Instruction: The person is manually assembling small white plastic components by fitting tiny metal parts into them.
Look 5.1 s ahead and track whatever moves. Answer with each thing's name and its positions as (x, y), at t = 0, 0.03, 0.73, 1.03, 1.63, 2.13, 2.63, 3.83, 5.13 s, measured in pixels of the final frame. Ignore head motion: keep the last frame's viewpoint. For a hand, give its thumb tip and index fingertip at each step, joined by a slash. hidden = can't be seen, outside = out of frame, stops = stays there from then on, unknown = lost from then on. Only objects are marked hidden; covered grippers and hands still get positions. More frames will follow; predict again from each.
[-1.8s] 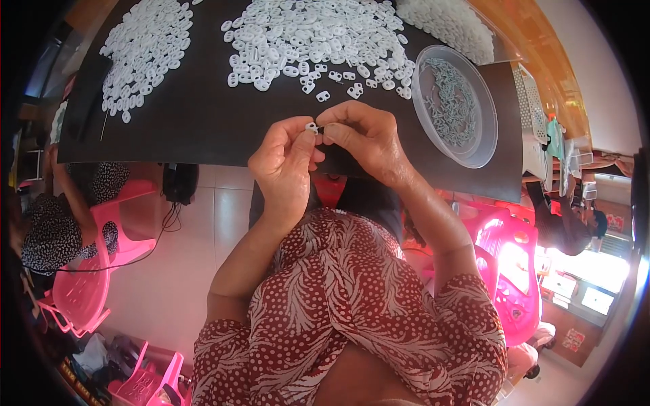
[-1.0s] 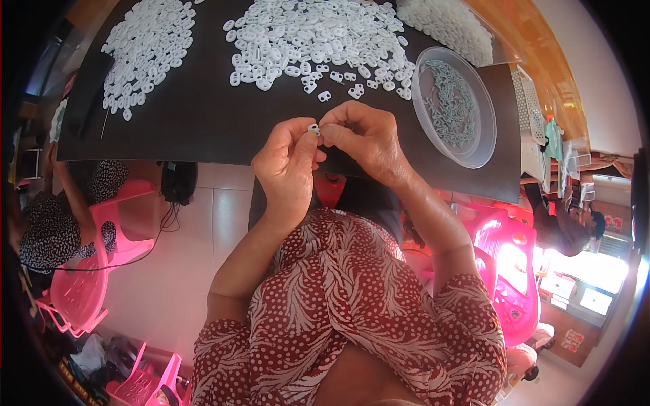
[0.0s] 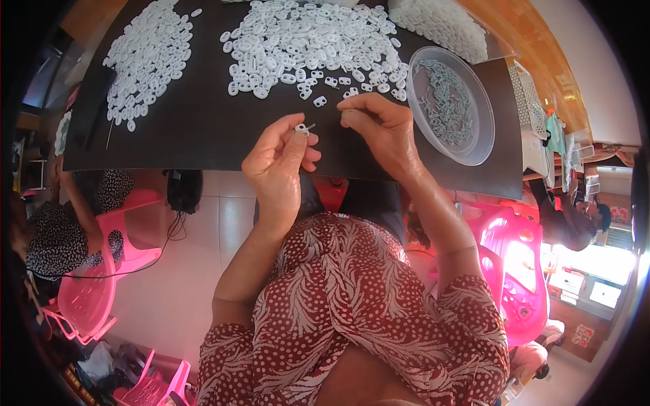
small white two-hole plastic insert: (302, 130) (300, 129) (282, 132) (277, 129) (272, 121) (285, 119) (291, 120) (300, 128) (303, 135)
white oval two-hole plastic shell: hidden hidden hidden hidden (298, 97) (306, 122) (308, 115) (329, 126) (309, 122)
tiny metal spring: (311, 127) (309, 126) (290, 128) (284, 125) (278, 116) (293, 113) (297, 114) (306, 124) hidden
left hand: (303, 129)/(301, 116) (301, 130)/(300, 116) (279, 133)/(279, 126) (272, 129)/(274, 125) (266, 121)/(269, 117) (281, 119)/(284, 115) (284, 119)/(290, 117) (291, 127)/(294, 124) (302, 136)/(300, 128)
right hand: (346, 117)/(343, 108) (347, 115)/(344, 106) (295, 78)/(299, 78) (290, 87)/(295, 81) (303, 92)/(300, 97) (312, 119)/(302, 114) (315, 114)/(311, 106) (336, 125)/(334, 118) (318, 119)/(318, 115)

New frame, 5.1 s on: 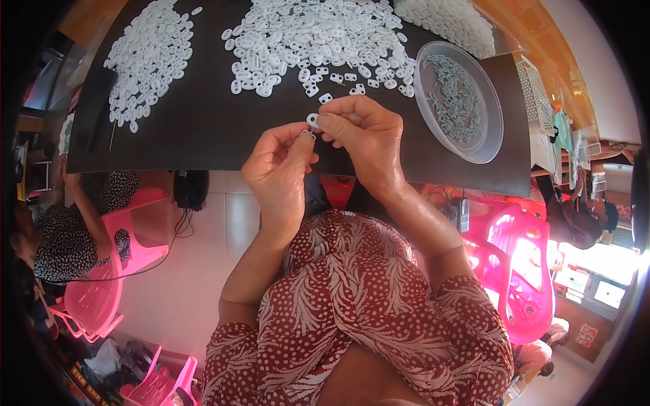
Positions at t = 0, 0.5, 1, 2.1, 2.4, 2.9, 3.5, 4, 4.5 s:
white oval two-hole plastic shell: (314, 121) (309, 125) (307, 126) (307, 126) (304, 128) stops
left hand: (307, 134)/(305, 127) (305, 134)/(302, 124) (303, 135)/(298, 117) (301, 136)/(297, 118) (301, 137)/(297, 118) (300, 138)/(297, 119) (294, 137)/(295, 120) (296, 133)/(298, 116) (288, 134)/(294, 116)
right hand: (323, 117)/(323, 113) (323, 126)/(319, 119) (320, 127)/(316, 121) (319, 127)/(316, 120) (318, 131)/(315, 122) (317, 130)/(314, 124) (308, 148)/(310, 125) stops

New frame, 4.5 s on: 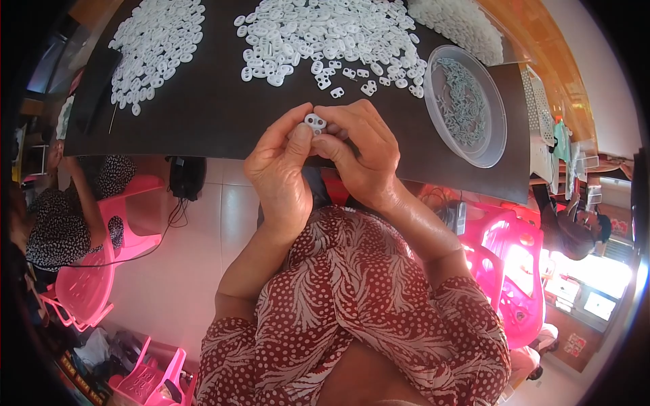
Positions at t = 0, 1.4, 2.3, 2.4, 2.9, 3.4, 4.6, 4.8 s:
small white two-hole plastic insert: (315, 130) (316, 137) (316, 128) (315, 127) (310, 125) (311, 125) (356, 125) (358, 126)
white oval two-hole plastic shell: (315, 122) (317, 124) (326, 103) (322, 104) (337, 105) (342, 110) stops
tiny metal spring: hidden hidden (320, 115) (320, 117) (316, 76) stops
left hand: (300, 125)/(306, 108) (308, 136)/(304, 112) (309, 125)/(307, 106) (308, 123)/(306, 105) (303, 120)/(304, 106) (308, 122)/(309, 110) (350, 128)/(348, 116) (354, 126)/(349, 109)
right hand: (321, 139)/(322, 114) (330, 129)/(324, 115) (338, 110)/(336, 97) (337, 109)/(332, 97) (345, 111)/(343, 100) (349, 117)/(349, 106) (354, 127)/(347, 113) (358, 126)/(352, 113)

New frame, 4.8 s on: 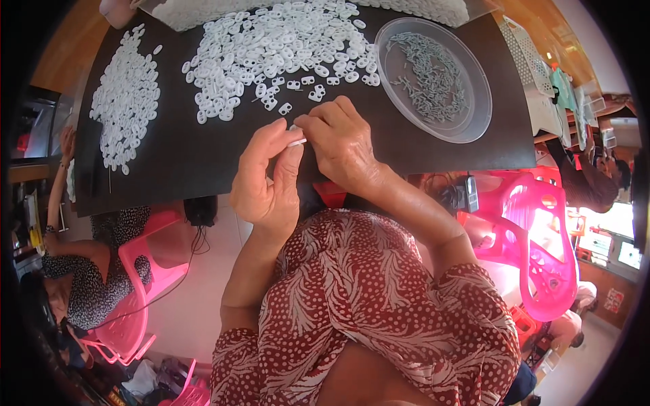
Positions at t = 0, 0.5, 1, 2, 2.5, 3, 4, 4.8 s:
small white two-hole plastic insert: (298, 142) (312, 147) (315, 149) (319, 150) (327, 157) (333, 153) (333, 155) (308, 146)
left hand: (295, 143)/(283, 128) (311, 141)/(304, 127) (316, 145)/(304, 129) (318, 152)/(308, 129) (323, 150)/(320, 134) (328, 152)/(322, 131) (331, 152)/(329, 140) (307, 149)/(303, 137)
right hand: (316, 134)/(304, 125) (324, 143)/(319, 140) (331, 144)/(324, 144) (331, 152)/(329, 150) (340, 156)/(329, 147) (344, 152)/(336, 145) (345, 154)/(334, 150) (421, 79)/(419, 75)

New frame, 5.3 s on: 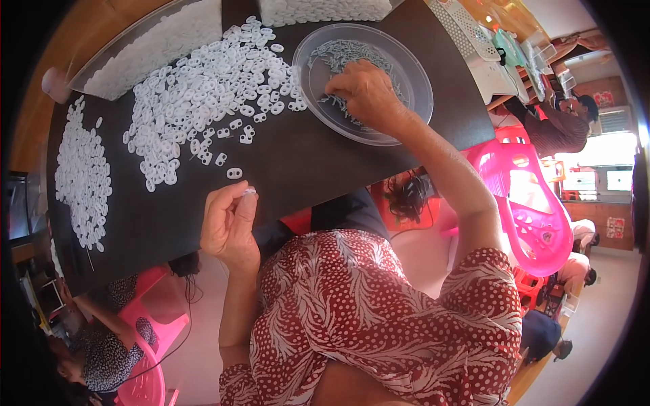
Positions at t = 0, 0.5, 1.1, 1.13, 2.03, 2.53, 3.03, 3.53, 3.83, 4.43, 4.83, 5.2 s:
small white two-hole plastic insert: (249, 191) (250, 190) (252, 188) (252, 189) (250, 187) (248, 185) (241, 195) (245, 199) (245, 201) (246, 205) (242, 199) (241, 200)
left hand: (249, 194)/(242, 185) (248, 194)/(243, 185) (248, 193)/(245, 183) (248, 193)/(245, 184) (250, 191)/(244, 182) (248, 186)/(243, 178) (244, 199)/(230, 179) (249, 201)/(230, 183) (249, 201)/(233, 186) (247, 205)/(232, 189) (244, 201)/(222, 183) (245, 202)/(223, 183)
right hand: (344, 93)/(332, 92) (319, 63)/(316, 63) (325, 69)/(317, 67) (324, 69)/(317, 66) (323, 66)/(327, 65) (301, 148)/(293, 142) (256, 185)/(252, 173) (259, 192)/(251, 179) (258, 194)/(252, 182) (257, 198)/(253, 186) (255, 194)/(247, 183) (256, 197)/(245, 185)

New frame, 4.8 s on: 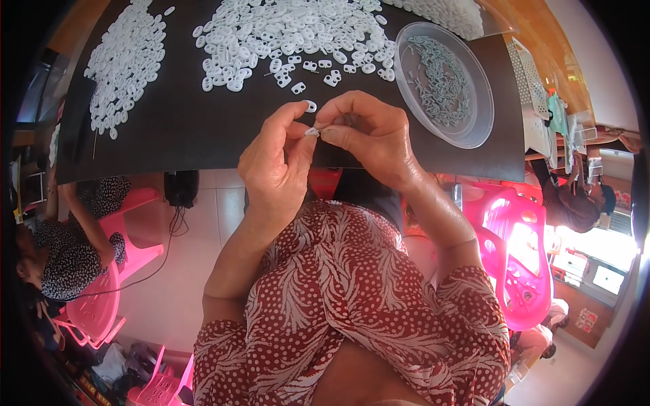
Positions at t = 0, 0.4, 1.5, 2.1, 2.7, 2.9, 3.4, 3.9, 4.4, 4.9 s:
small white two-hole plastic insert: (312, 132) (310, 133) (308, 137) (305, 137) (301, 126) (295, 113) (295, 120) (311, 120) (327, 123) (368, 127)
tiny metal spring: (320, 130) (321, 131) (312, 135) (319, 145) (324, 154) (324, 154) (324, 148) hidden hidden hidden
left hand: (310, 136)/(303, 106) (310, 137)/(301, 107) (308, 140)/(299, 112) (308, 139)/(298, 110) (301, 129)/(286, 102) (298, 119)/(283, 96) (297, 123)/(286, 104) (310, 122)/(308, 108) (318, 117)/(336, 106) (359, 126)/(388, 111)
right hand: (326, 133)/(324, 119) (326, 136)/(321, 120) (322, 136)/(319, 123) (316, 136)/(323, 135) (317, 126)/(311, 119) (330, 110)/(329, 101) (336, 152)/(335, 147) (333, 138)/(337, 134) (331, 135)/(334, 126) (314, 142)/(321, 130)

